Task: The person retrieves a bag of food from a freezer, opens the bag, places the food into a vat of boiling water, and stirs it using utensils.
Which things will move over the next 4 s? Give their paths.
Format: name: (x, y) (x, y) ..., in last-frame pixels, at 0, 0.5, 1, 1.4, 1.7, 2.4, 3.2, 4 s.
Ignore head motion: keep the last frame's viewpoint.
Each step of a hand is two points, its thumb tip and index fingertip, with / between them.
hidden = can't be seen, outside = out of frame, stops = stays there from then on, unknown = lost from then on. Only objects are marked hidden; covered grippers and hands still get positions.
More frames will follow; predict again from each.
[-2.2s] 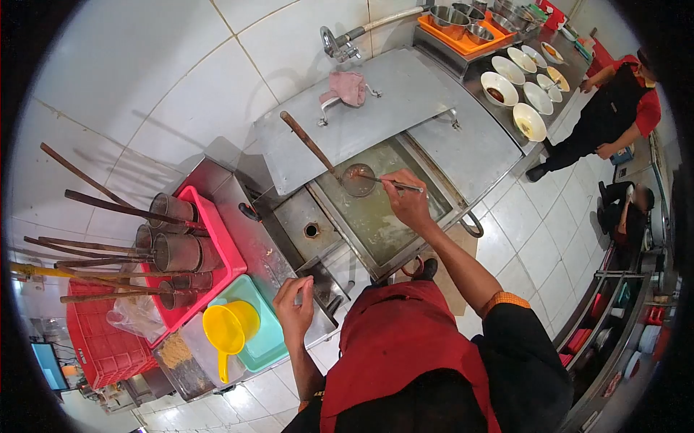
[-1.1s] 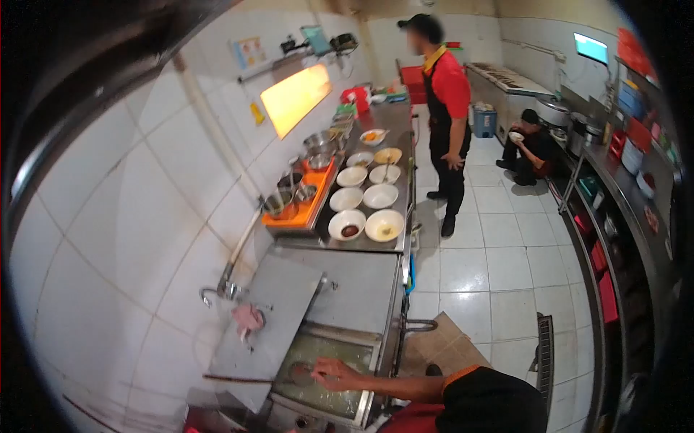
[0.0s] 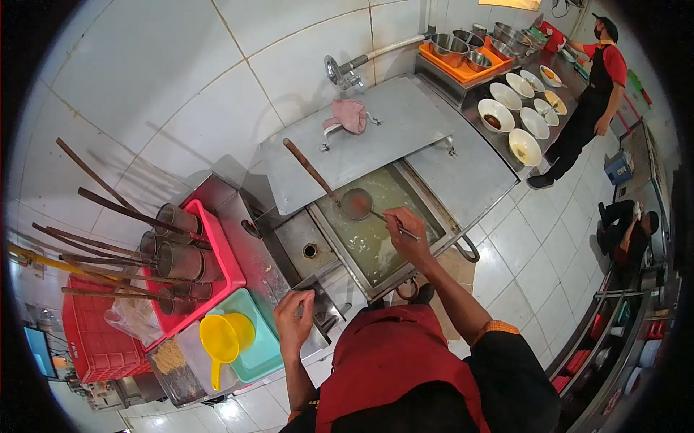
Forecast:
long thin metal stirring utensil: (391, 223) (393, 219) (382, 201) (373, 202) (376, 204) (381, 206) (383, 211) (386, 292)
left hand: (312, 296)/(311, 291) (312, 296)/(311, 291) (311, 299)/(310, 293) (308, 303)/(307, 299) (307, 301)/(306, 297) (308, 300)/(307, 296) (314, 299)/(311, 296) (372, 255)/(384, 268)
right hand: (391, 217)/(388, 214) (392, 213)/(389, 212) (380, 188)/(377, 186) (370, 191)/(367, 190) (373, 195)/(371, 192) (378, 195)/(376, 193) (383, 203)/(381, 200) (381, 284)/(377, 272)

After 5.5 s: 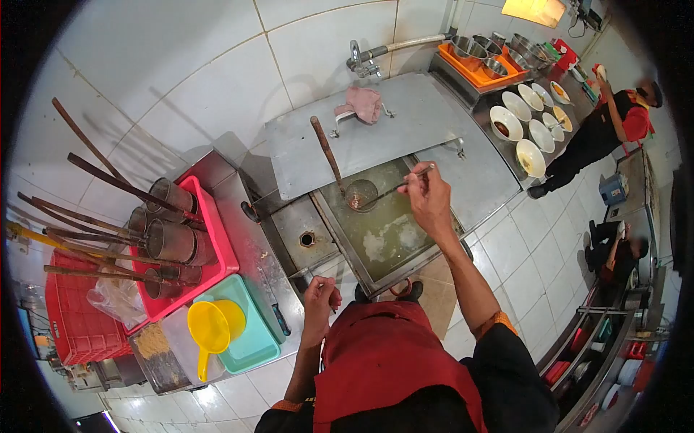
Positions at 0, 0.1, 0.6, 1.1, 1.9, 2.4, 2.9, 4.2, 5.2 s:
left hand: (329, 279)/(334, 285) (328, 279)/(333, 285) (324, 278)/(329, 287) (321, 278)/(327, 284) (315, 280)/(323, 284) (313, 280)/(320, 286) stops
right hand: (412, 175)/(413, 172) (402, 176)/(402, 173) (396, 180)/(397, 178) (396, 183)/(397, 180) (405, 187)/(407, 181) (394, 186)/(396, 182) (394, 183)/(396, 182) (394, 183)/(395, 181) (408, 176)/(408, 175)

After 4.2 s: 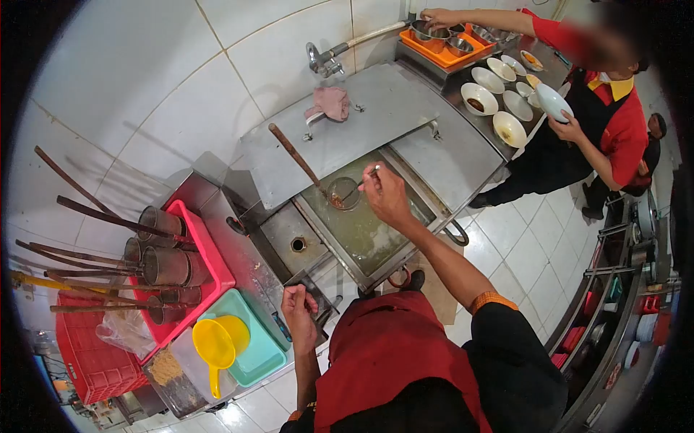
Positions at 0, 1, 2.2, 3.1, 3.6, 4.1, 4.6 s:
long thin metal stirring utensil: (359, 185) (367, 179) (365, 178) (376, 182) (365, 177) stops
right hand: (367, 175)/(367, 174) (378, 166)/(379, 165) (374, 168)/(376, 167) (383, 177)/(384, 174) (368, 171)/(370, 165) stops

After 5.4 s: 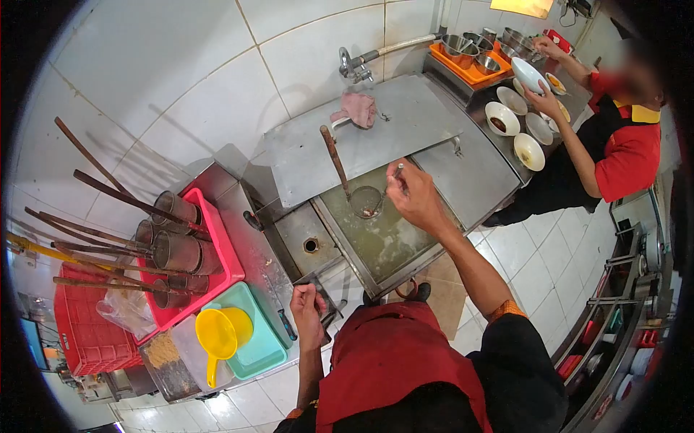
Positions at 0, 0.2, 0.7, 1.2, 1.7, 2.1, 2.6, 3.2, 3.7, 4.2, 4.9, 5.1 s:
long thin metal stirring utensil: (386, 191) (384, 187) (383, 195) (387, 191) (387, 192) (387, 190) (395, 180) (389, 191) (392, 191) (397, 193) (401, 195) (401, 199)
right hand: (392, 180)/(393, 176) (392, 180)/(392, 175) (389, 190)/(390, 185) (398, 183)/(398, 179) (395, 183)/(395, 179) (391, 183)/(392, 180) (410, 168)/(410, 167) (404, 180)/(403, 177) (409, 178)/(408, 176) (413, 182)/(413, 181) (414, 186)/(416, 184) (413, 192)/(414, 189)

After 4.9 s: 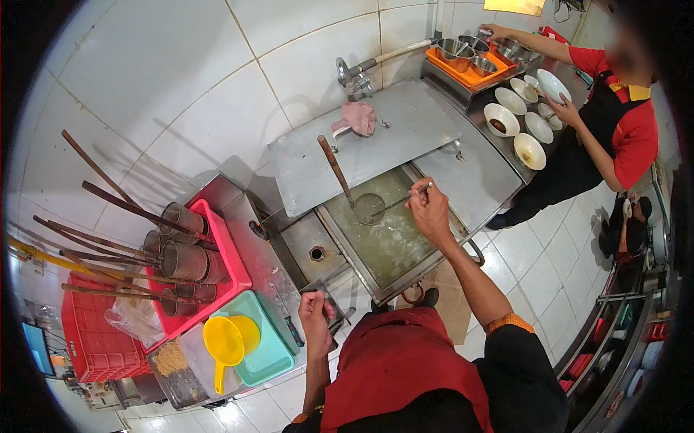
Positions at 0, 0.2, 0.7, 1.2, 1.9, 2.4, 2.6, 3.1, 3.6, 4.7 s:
long thin metal stirring utensil: (401, 200) (401, 204) (398, 208) (396, 208) (392, 209) (390, 210) (388, 208) (379, 198) (386, 199) (391, 194)
right hand: (414, 191)/(415, 189) (412, 197)/(414, 194) (408, 204)/(412, 198) (403, 202)/(407, 197) (396, 207)/(399, 200) (393, 198)/(397, 194) (392, 192)/(395, 191) (382, 183)/(384, 179) (391, 181)/(394, 177) (401, 182)/(401, 182)

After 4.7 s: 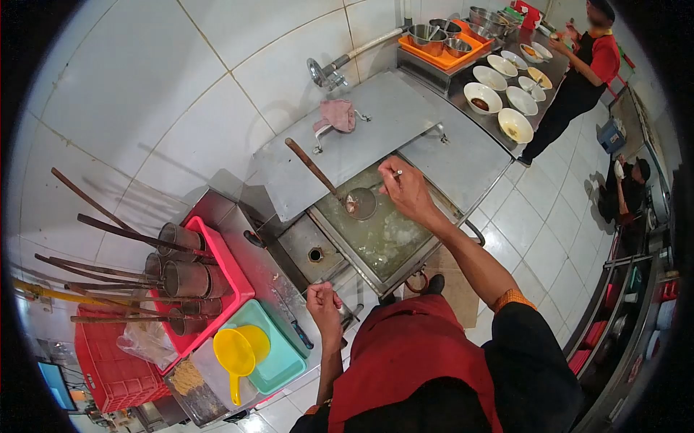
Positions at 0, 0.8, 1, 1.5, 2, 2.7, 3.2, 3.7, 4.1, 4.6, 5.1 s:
long thin metal stirring utensil: (376, 186) (390, 190) (389, 198) (376, 194) (379, 200) (379, 201) (385, 203) (383, 202) (382, 201) (377, 206) (378, 207)
right hand: (385, 172)/(385, 172) (400, 180)/(398, 178) (399, 185)/(398, 185) (383, 189)/(382, 188) (388, 194)/(387, 191) (384, 192)/(383, 191) (388, 196)/(389, 193) (384, 192)/(385, 191) (386, 188)/(388, 187) (379, 192)/(381, 192) (378, 197)/(381, 196)

